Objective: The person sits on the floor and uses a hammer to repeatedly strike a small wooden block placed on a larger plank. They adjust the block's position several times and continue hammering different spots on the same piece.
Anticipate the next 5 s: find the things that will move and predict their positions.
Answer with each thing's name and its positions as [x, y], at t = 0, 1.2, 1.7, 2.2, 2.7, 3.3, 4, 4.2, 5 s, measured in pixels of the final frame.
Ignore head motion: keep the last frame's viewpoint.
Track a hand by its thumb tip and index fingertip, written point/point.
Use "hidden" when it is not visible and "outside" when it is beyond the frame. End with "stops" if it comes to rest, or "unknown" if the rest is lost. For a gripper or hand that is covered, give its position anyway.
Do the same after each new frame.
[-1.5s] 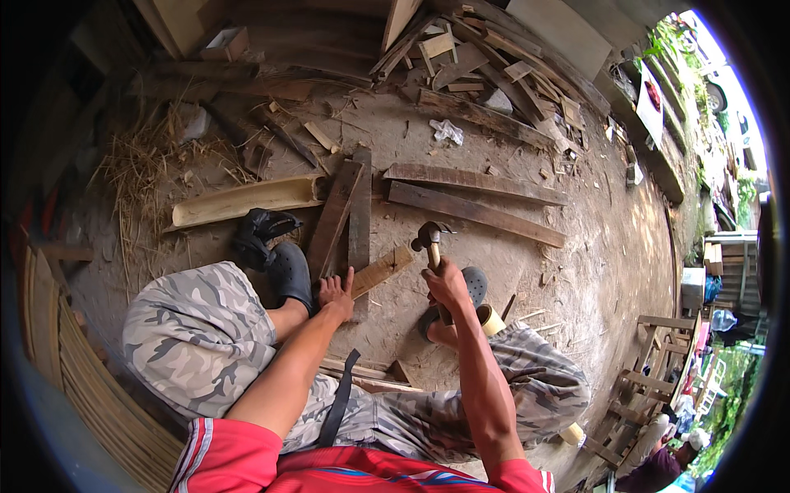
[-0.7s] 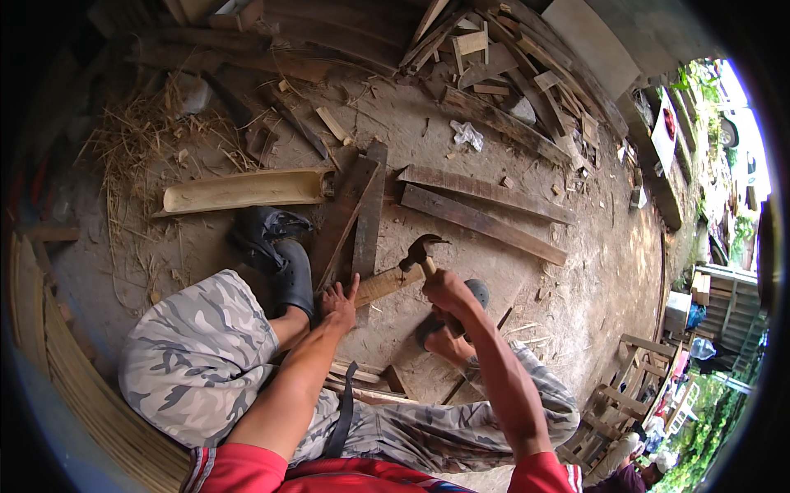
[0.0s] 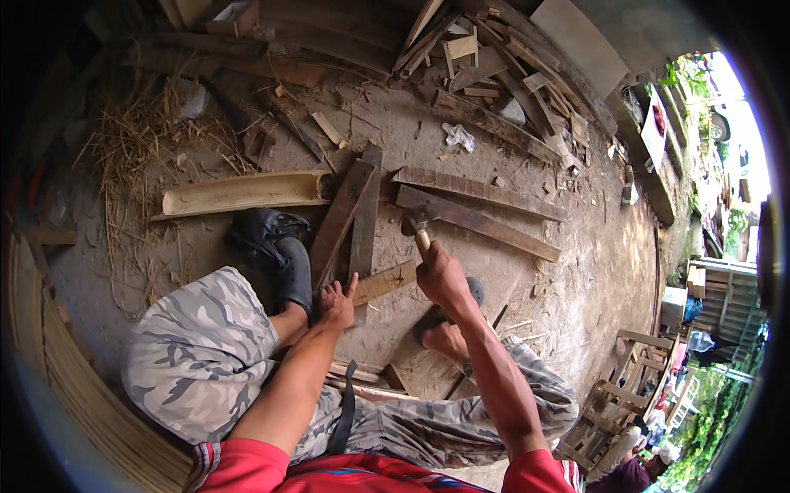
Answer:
claw hammer with wooden handle: [423, 242] [423, 282] [417, 289] [421, 289] [435, 291] [421, 301] [450, 304] [469, 260] [469, 241]
short light wooden board: [378, 285] [378, 285] [377, 287] [378, 288] [378, 286] [372, 288] [377, 283] [374, 285] [360, 298]
left hand: [345, 309]/[353, 271] [354, 308]/[355, 268] [352, 310]/[356, 269] [348, 311]/[356, 268] [350, 309]/[349, 266] [353, 308]/[349, 266] [350, 308]/[346, 266] [349, 309]/[342, 268] [339, 318]/[330, 277]
right hand: [426, 263]/[430, 255] [416, 296]/[426, 283] [419, 302]/[425, 289] [418, 308]/[427, 302] [428, 310]/[437, 301] [411, 319]/[419, 309] [429, 292]/[441, 306] [454, 253]/[457, 256] [453, 226]/[450, 234]

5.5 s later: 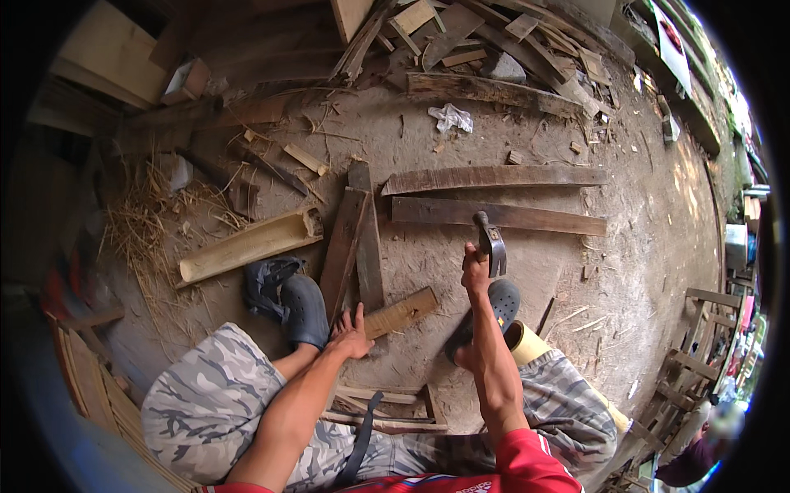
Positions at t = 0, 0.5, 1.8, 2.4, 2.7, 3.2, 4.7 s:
claw hammer with wooden handle: [486, 249] [448, 317] [456, 313] [448, 328] [449, 320] [429, 314] [483, 373]
short light wooden board: [393, 317] [398, 307] [403, 301] [402, 301] [400, 299] [393, 301] [386, 293]
left hand: [372, 343]/[355, 303] [379, 334]/[367, 293] [373, 339]/[368, 293] [373, 334]/[366, 291] [373, 336]/[362, 291] [376, 333]/[360, 291] [366, 331]/[355, 290]
right hand: [466, 246]/[467, 255] [430, 326]/[444, 330] [437, 325]/[444, 320] [429, 325]/[439, 326] [427, 326]/[433, 320] [415, 322]/[419, 318] [463, 387]/[468, 384]

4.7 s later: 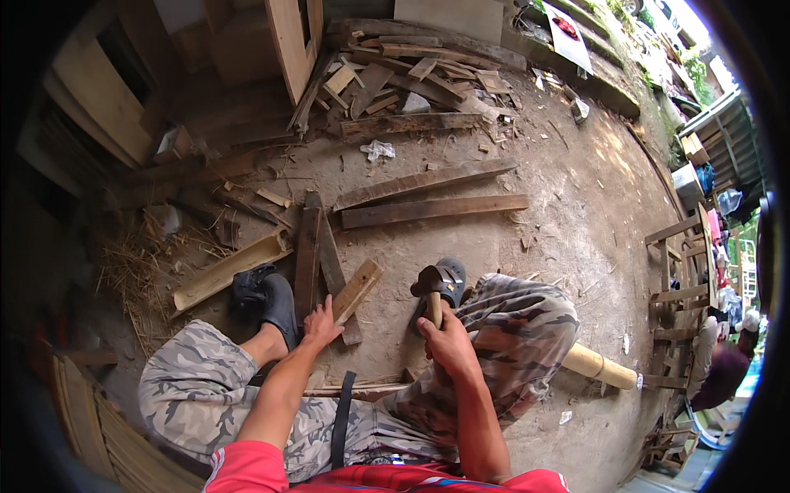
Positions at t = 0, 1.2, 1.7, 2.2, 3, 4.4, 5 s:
claw hammer with wooden handle: [434, 306] [398, 306] [390, 295] [400, 289] [385, 287] [373, 294] [372, 295]
short light wooden board: [352, 293] [366, 292] [354, 296] [356, 297] [344, 299] [336, 308] [345, 301]
left hand: [341, 331]/[325, 296] [338, 321]/[329, 291] [333, 324]/[328, 294] [336, 323]/[329, 291] [337, 321]/[327, 288] [381, 292]/[382, 289] [378, 299]/[379, 290]
right hand: [420, 318]/[426, 321] [387, 312]/[392, 314] [394, 293]/[392, 301] [401, 287]/[407, 294] [390, 250]/[387, 263] [361, 228]/[365, 211] [361, 253]/[373, 225]

